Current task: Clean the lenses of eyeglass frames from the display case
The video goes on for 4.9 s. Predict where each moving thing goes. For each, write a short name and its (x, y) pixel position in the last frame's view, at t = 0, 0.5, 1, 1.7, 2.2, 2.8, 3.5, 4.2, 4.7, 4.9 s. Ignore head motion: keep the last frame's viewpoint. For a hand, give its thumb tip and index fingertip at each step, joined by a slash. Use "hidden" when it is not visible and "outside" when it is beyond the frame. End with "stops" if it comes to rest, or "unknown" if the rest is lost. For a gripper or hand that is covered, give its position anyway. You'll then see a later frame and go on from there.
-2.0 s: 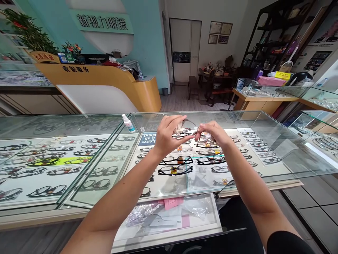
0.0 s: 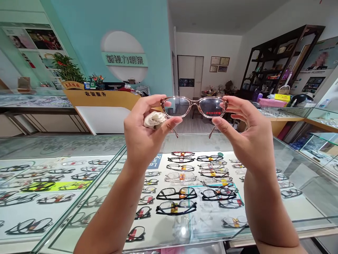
translucent brown eyeglasses: (194, 106) (196, 106) (197, 107) (196, 106) (194, 106) (193, 107) (193, 107) (193, 103) (187, 103) (186, 103)
left hand: (186, 121)/(167, 99) (184, 118)/(167, 99) (187, 119)/(173, 101) (187, 118)/(172, 101) (185, 119)/(170, 98) (186, 121)/(167, 98) (183, 121)/(167, 96) (183, 118)/(166, 94) (182, 125)/(153, 92) (184, 122)/(151, 94)
right hand: (213, 120)/(220, 99) (214, 119)/(217, 97) (216, 119)/(218, 95) (215, 119)/(216, 96) (214, 120)/(214, 99) (212, 121)/(211, 100) (211, 120)/(210, 100) (211, 115)/(216, 94) (210, 116)/(212, 86) (207, 116)/(212, 84)

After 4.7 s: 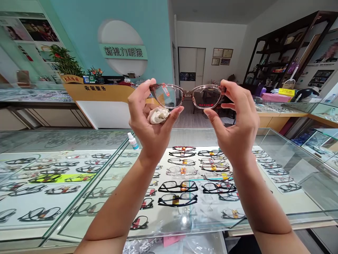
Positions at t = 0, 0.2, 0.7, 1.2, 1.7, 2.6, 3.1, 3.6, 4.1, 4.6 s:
translucent brown eyeglasses: (187, 95) (186, 96) (185, 95) (188, 99) (190, 100) (192, 101) (194, 102) (193, 104) (201, 119) (208, 112)
cream cleaning cloth: (159, 115) (159, 117) (158, 112) (161, 116) (162, 116) (165, 117) (166, 117) (167, 119) (176, 126) (170, 119)
left hand: (183, 118)/(152, 83) (185, 115)/(150, 85) (179, 114)/(154, 81) (177, 123)/(153, 85) (186, 117)/(156, 86) (188, 123)/(161, 85) (191, 127)/(165, 88) (194, 122)/(170, 89) (202, 134)/(188, 103) (195, 120)/(181, 103)
right hand: (212, 109)/(215, 76) (209, 110)/(215, 75) (211, 108)/(216, 73) (225, 100)/(215, 85) (228, 99)/(214, 90) (229, 99)/(217, 91) (228, 98)/(216, 91) (225, 102)/(216, 94) (202, 118)/(203, 123) (207, 110)/(207, 117)

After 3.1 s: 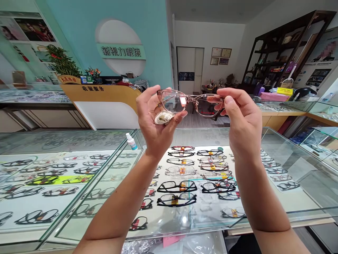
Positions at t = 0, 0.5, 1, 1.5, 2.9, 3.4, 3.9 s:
translucent brown eyeglasses: (191, 102) (190, 103) (199, 119) (206, 112) (216, 138) (214, 142) (212, 147)
cream cleaning cloth: (164, 117) (165, 119) (174, 126) (168, 119) (210, 137) (210, 142) (184, 168)
left hand: (189, 127)/(162, 88) (191, 121)/(167, 89) (200, 134)/(186, 102) (193, 120)/(179, 103) (209, 140)/(207, 140) (208, 144)/(207, 141) (185, 169)/(184, 169)
right hand: (226, 98)/(214, 90) (222, 102)/(214, 93) (200, 117)/(201, 122) (205, 110)/(205, 116) unknown

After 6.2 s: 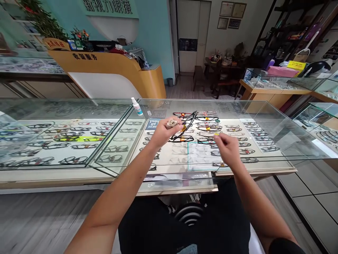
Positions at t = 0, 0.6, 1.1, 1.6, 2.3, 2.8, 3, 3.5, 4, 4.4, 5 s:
black eyeglasses with yellow tag: (185, 126) (178, 111) (180, 111) (178, 109) (184, 112) (174, 108) (178, 110) (184, 111) (195, 104) stops
cream cleaning cloth: (172, 123) (164, 114) (169, 112) (167, 111) (173, 115) (165, 111) (168, 112) (173, 113) (155, 117) stops
left hand: (184, 127)/(179, 128) (179, 114)/(175, 115) (182, 114)/(177, 116) (179, 111)/(176, 115) (187, 118)/(182, 120) (178, 111)/(174, 115) (182, 113)/(178, 116) (182, 117)/(181, 115) (155, 109)/(155, 110) (146, 114)/(151, 109) (150, 115)/(150, 112)
right hand: (215, 135)/(223, 146) (180, 120)/(183, 123) (183, 121)/(185, 124) (196, 109)/(197, 112) (187, 116)/(197, 101) (194, 121)/(192, 105) (186, 122)/(185, 111) (181, 122)/(181, 117) (190, 114)/(190, 109) stops

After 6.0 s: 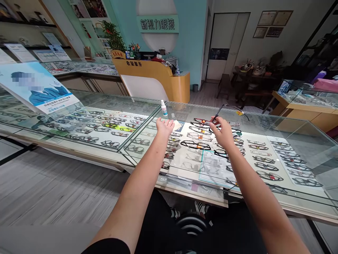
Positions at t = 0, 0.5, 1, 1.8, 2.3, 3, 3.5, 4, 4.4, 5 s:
black eyeglasses with yellow tag: (217, 115) (216, 115) (216, 115) (217, 116) (217, 114) (206, 120) (211, 118) stops
small white spray bottle: (164, 109) (164, 109) (164, 109) (179, 116) (182, 115) (196, 116) (199, 118) (195, 113) (160, 106) (160, 107)
left hand: (161, 116)/(163, 117) (158, 107)/(157, 110) (159, 106)/(161, 106) (180, 116)/(178, 114) (177, 101)/(181, 115) (199, 112)/(198, 124) (202, 116)/(198, 126) (198, 111)/(195, 120) (165, 112)/(161, 108) (169, 108)/(167, 104)
right hand: (210, 123)/(210, 119) (208, 122)/(208, 119) (208, 122)/(208, 120) (209, 122)/(209, 120) (210, 122)/(209, 119) (204, 126)/(199, 128) (210, 121)/(203, 121) (211, 119)/(205, 120) stops

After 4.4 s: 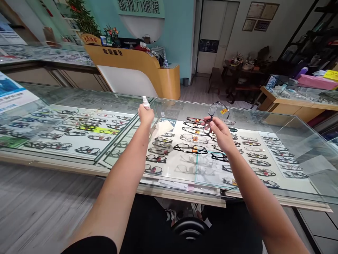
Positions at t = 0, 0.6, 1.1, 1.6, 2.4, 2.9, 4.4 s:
black eyeglasses with yellow tag: (212, 119) (211, 119) (212, 118) (211, 118) (205, 121) (205, 121) (203, 123)
cream cleaning cloth: (163, 128) (163, 128) (170, 118) (178, 108) (202, 110) (207, 112) (204, 114)
left hand: (153, 111)/(148, 106) (157, 107)/(155, 103) (169, 128)/(166, 123) (167, 102)/(170, 103) (200, 119)/(192, 113) (200, 121)/(200, 114) (207, 119)/(201, 122)
right hand: (210, 121)/(203, 121) (210, 121)/(204, 120) (210, 121)/(204, 121) (208, 122)/(202, 122) (204, 126)/(197, 126) (204, 125)/(198, 128) (201, 129)/(198, 137)

